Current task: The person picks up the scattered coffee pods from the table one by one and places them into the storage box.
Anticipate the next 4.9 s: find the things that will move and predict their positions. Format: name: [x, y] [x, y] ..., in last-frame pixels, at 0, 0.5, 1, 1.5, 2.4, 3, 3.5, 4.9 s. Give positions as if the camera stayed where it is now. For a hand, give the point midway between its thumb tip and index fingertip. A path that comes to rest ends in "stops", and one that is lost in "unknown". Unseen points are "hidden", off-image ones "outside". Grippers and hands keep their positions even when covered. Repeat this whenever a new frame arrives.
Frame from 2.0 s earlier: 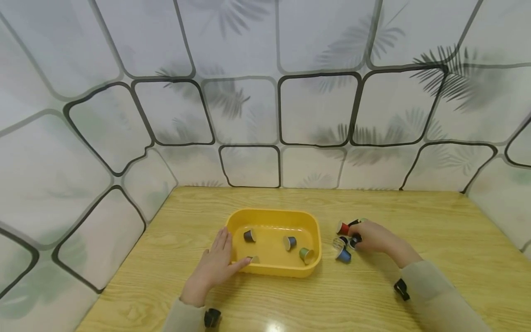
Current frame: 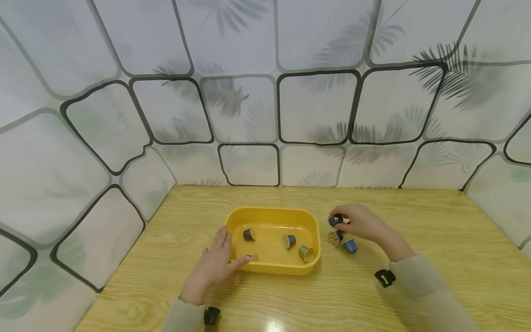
dark navy coffee pod: [334, 220] [319, 218] [306, 219] [302, 226] [300, 235] stops
right hand: [331, 222] [316, 220] [302, 222] [299, 229] [299, 236] stops

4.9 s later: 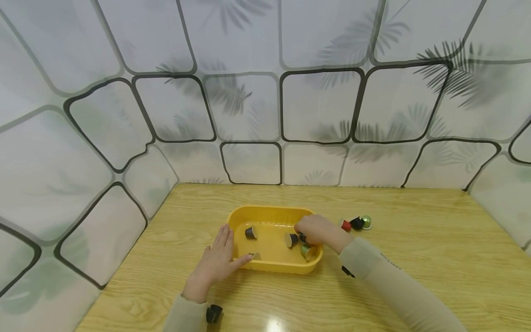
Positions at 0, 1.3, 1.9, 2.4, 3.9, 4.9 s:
right hand: [305, 237] [304, 225] [327, 227] [340, 233] [342, 235] [344, 241]

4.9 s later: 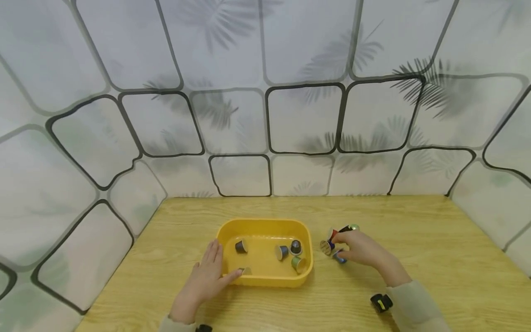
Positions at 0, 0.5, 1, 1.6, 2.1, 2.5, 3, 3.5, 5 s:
bright blue coffee pod: [339, 257] [339, 256] [339, 255] [339, 258] [340, 259] [341, 260] [341, 260] [337, 246] [294, 232]
right hand: [333, 249] [334, 253] [336, 257] [338, 259] [341, 259] [341, 261] [341, 260] [336, 249] [291, 235]

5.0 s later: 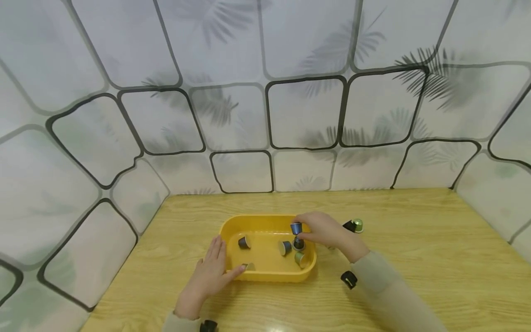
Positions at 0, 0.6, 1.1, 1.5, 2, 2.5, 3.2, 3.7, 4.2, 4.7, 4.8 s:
bright blue coffee pod: [296, 228] [285, 230] [284, 237] stops
right hand: [293, 231] [283, 234] [283, 241] [286, 241] [285, 242] [285, 241] [282, 237] [282, 236] [286, 227] [301, 223] [306, 223]

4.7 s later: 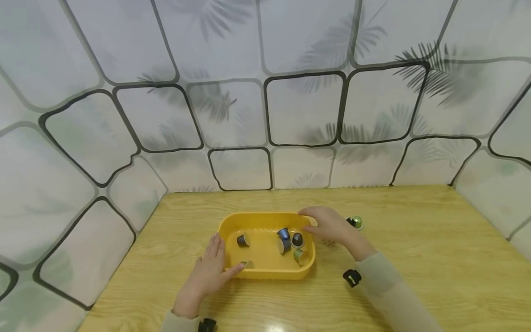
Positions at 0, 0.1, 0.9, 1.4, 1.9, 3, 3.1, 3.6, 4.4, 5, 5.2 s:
shiny green coffee pod: [357, 222] [357, 222] [357, 222] [357, 222] [357, 219] [356, 222] [355, 222] [358, 224] [353, 213] [344, 209] [339, 211]
right hand: [300, 221] [305, 221] [341, 218] [349, 218] [352, 219] [353, 225] [354, 226] [355, 225] [350, 215] [341, 211] [337, 212]

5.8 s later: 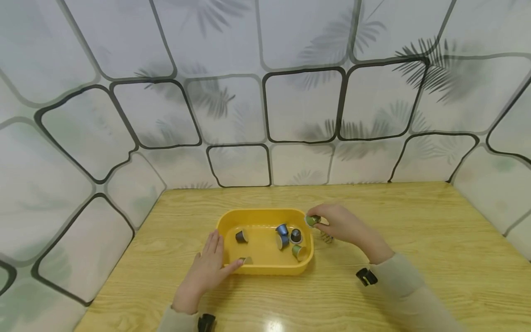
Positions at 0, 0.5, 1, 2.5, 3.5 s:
shiny green coffee pod: [312, 219] [288, 243] [285, 256] stops
right hand: [310, 222] [287, 249] [284, 260] [285, 260] [290, 242]

